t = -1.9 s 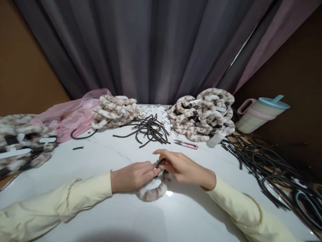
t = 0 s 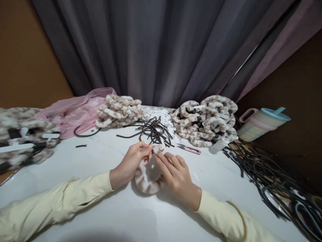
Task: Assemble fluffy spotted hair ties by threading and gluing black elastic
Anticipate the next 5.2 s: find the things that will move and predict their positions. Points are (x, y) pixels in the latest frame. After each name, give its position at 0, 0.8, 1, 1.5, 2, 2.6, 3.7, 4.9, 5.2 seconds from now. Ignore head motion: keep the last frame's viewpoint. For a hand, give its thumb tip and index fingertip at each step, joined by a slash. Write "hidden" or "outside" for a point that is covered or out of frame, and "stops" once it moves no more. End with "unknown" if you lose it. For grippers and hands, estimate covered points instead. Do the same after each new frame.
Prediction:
fluffy spotted hair tie ring: (149, 172) (153, 153) (152, 154) (152, 154) (154, 153) (150, 155) (150, 155) (146, 152) (149, 155)
black elastic strip: (153, 153) (150, 165) (151, 166) (153, 163) (157, 159) (157, 161) (154, 159) (153, 158) (156, 157)
left hand: (155, 146)/(149, 152) (152, 153)/(151, 159) (151, 152)/(151, 157) (149, 148)/(154, 150) (149, 152)/(155, 151) (151, 163)/(156, 158) (149, 163)/(154, 160) (145, 161)/(150, 163) (148, 163)/(148, 168)
right hand: (163, 168)/(153, 159) (150, 156)/(156, 167) (152, 158)/(156, 169) (157, 159)/(154, 168) (158, 160)/(155, 154) (159, 161)/(156, 160) (159, 163)/(155, 160) (157, 165)/(153, 166) (164, 151)/(166, 152)

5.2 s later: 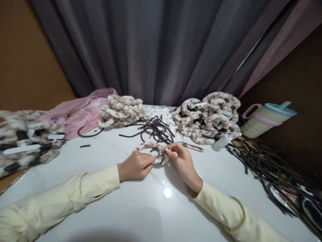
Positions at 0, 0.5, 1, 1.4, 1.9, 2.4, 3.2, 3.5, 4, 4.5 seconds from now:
fluffy spotted hair tie ring: (151, 153) (156, 155) (152, 152) (152, 153) (151, 151) (152, 147) (144, 172) (145, 172) (154, 161) (157, 161)
black elastic strip: (158, 155) (169, 151) (158, 151) (160, 155) (169, 155) (184, 154) (161, 159) (159, 160) (163, 159) (162, 158)
left hand: (151, 161)/(151, 166) (154, 164)/(158, 165) (152, 159)/(154, 162) (151, 159)/(152, 162) (150, 157)/(151, 161) (151, 154)/(156, 153) (162, 168)/(162, 171) (163, 165)/(159, 169) (163, 163)/(159, 168) (156, 165)/(157, 163)
right hand: (167, 149)/(168, 150) (208, 114)/(214, 116) (176, 123)/(177, 119) (166, 158)/(162, 159) (174, 143)/(177, 147) (185, 128)/(179, 123) (166, 155)/(162, 160) (164, 156)/(160, 163) (174, 150)/(161, 156) (167, 149)/(156, 152)

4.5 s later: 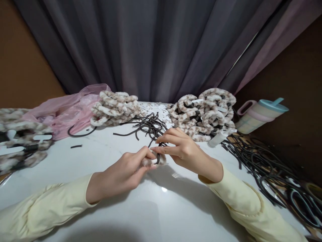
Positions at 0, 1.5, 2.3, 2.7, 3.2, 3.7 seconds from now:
fluffy spotted hair tie ring: (153, 160) (145, 142) (152, 148) (159, 159) stops
black elastic strip: (158, 157) (150, 155) (155, 161) (158, 159) (158, 156) (157, 155)
left hand: (152, 165)/(153, 163) (148, 143)/(145, 137) (145, 156)/(151, 159) (150, 166)/(160, 167) (152, 171)/(165, 169) (149, 171)/(166, 169)
right hand: (163, 148)/(152, 151) (153, 150)/(158, 160) (172, 153)/(167, 159) (163, 152)/(156, 160) (167, 156)/(163, 155) (161, 165)/(168, 168)

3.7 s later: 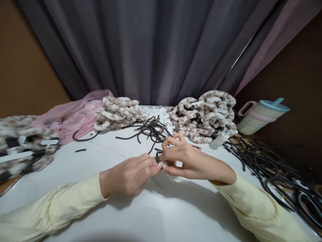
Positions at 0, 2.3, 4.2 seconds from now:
fluffy spotted hair tie ring: (159, 161) (156, 158) (151, 150)
black elastic strip: (158, 157) (154, 144) (150, 147)
left hand: (151, 173)/(167, 171) (154, 144)/(151, 148) (151, 141)/(147, 141)
right hand: (162, 167)/(168, 170) (209, 143)/(214, 174) (153, 154)/(151, 141)

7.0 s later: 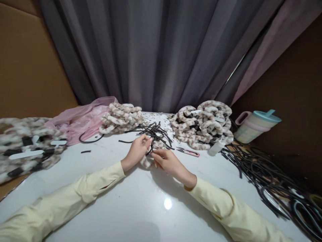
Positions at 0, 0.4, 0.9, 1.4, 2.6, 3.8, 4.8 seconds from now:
fluffy spotted hair tie ring: (152, 154) (153, 155) (158, 165) (157, 165) (156, 153) (156, 167) (153, 156)
black elastic strip: (150, 150) (153, 154) (161, 146) (158, 145) (153, 150) (158, 148) (157, 145)
left hand: (153, 140)/(149, 145) (153, 146)/(153, 151) (159, 149)/(158, 155) (158, 148)/(158, 152) (154, 144)/(154, 147) (159, 149)/(156, 154) (158, 144)/(153, 147)
right hand: (153, 154)/(154, 163) (160, 158)/(160, 163) (168, 150)/(167, 151) (160, 145)/(159, 148) (153, 153)/(154, 163) (164, 147)/(158, 148) (158, 148)/(154, 153)

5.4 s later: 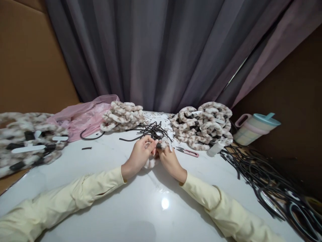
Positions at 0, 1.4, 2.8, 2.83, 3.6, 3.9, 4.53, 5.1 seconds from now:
fluffy spotted hair tie ring: (155, 153) (155, 149) (162, 159) (162, 159) (162, 164) (156, 152) (159, 161) (158, 162)
black elastic strip: (158, 146) (155, 145) (161, 157) (161, 157) (162, 159) (156, 147) (159, 160) (161, 160)
left hand: (160, 140)/(154, 147) (153, 141)/(154, 145) (159, 151)/(159, 156) (160, 152)/(159, 157) (157, 164)/(167, 163) (153, 144)/(153, 147) (155, 163)/(161, 162) (155, 164)/(160, 161)
right hand: (158, 151)/(156, 155) (154, 149)/(157, 161) (171, 151)/(166, 156) (172, 151)/(166, 157) (163, 158)/(156, 157) (157, 156)/(157, 146) (162, 161)/(157, 161) (163, 162)/(157, 160)

